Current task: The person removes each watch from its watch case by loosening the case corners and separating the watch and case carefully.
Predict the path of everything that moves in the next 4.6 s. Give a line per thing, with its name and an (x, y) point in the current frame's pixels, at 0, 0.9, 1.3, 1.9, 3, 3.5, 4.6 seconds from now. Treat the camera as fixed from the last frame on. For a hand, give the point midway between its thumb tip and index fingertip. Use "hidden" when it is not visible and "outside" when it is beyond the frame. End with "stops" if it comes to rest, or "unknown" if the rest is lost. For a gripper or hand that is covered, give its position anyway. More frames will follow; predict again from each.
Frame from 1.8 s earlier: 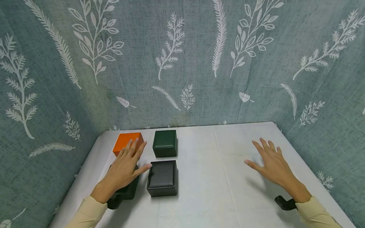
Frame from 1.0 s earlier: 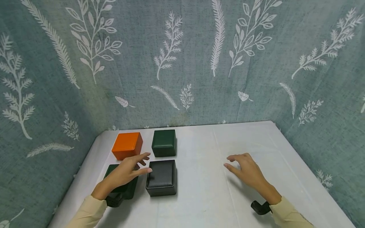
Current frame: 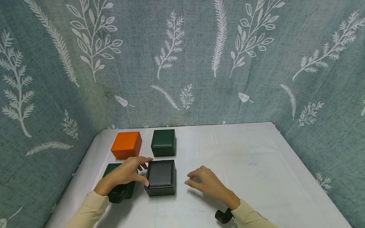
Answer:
black watch case: (161, 177) (160, 178) (161, 178) (173, 174) (210, 170) (217, 172) (218, 173)
left hand: (148, 170) (146, 174) (147, 175) (159, 172) (197, 169) (202, 169) (201, 172)
right hand: (182, 179) (168, 187) (168, 188) (180, 183) (217, 180) (223, 182) (228, 171)

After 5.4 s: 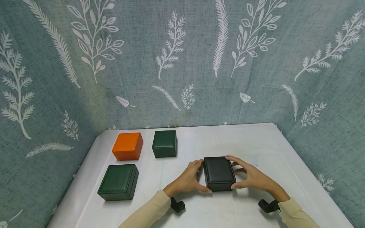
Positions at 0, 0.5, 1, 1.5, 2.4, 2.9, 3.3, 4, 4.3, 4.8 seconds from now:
right hand: (223, 170) (222, 170) (222, 167) (222, 162) (223, 157) (225, 154) (224, 152) (226, 162) (224, 169) (222, 174)

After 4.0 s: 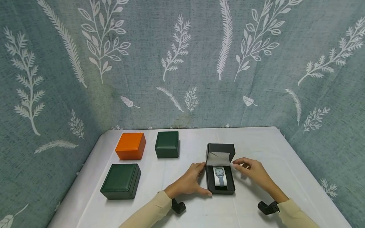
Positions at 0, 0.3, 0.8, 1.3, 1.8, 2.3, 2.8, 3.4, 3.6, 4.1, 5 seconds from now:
left hand: (204, 176) (204, 176) (204, 176) (204, 175) (210, 175) (212, 176) (212, 177) (213, 176) stops
right hand: (228, 164) (226, 171) (224, 175) (224, 176) (224, 175) (224, 175) (224, 176) (224, 175) (223, 175) (224, 176) (221, 172)

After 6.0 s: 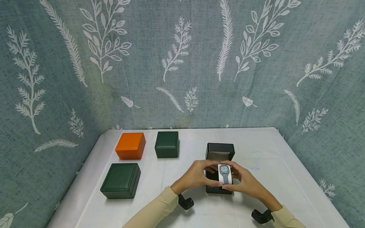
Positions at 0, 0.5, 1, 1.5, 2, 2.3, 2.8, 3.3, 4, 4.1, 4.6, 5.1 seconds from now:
blue-gray wristwatch: (225, 172) (225, 172) (225, 171) (227, 170) (227, 170) (231, 169) (243, 167) (255, 168) (265, 172) (266, 172) (269, 173) (262, 177)
right hand: (217, 172) (216, 172) (217, 171) (217, 170) (219, 170) (224, 169) (236, 167) (248, 169) (259, 172) (261, 172) stops

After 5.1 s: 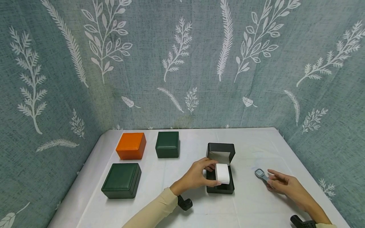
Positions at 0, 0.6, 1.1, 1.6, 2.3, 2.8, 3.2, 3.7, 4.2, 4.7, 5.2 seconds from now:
right hand: (264, 174) (264, 175) (264, 174) (267, 169) (250, 169) (235, 172) (228, 174) (224, 175) stops

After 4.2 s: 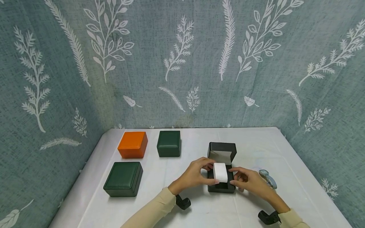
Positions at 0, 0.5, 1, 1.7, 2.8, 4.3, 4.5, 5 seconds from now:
black watch case: (222, 168) (221, 168) (222, 168) (222, 168) (221, 168) (221, 167) (223, 163) (234, 151)
white watch cushion: (220, 172) (222, 173) (222, 173) (222, 175) (221, 177) (221, 176) (223, 172) (234, 160)
left hand: (212, 171) (214, 172) (214, 172) (214, 172) (209, 170) (206, 173) (208, 170) (217, 158)
right hand: (224, 176) (225, 175) (225, 175) (225, 175) (227, 172) (226, 178) (227, 173) (239, 163)

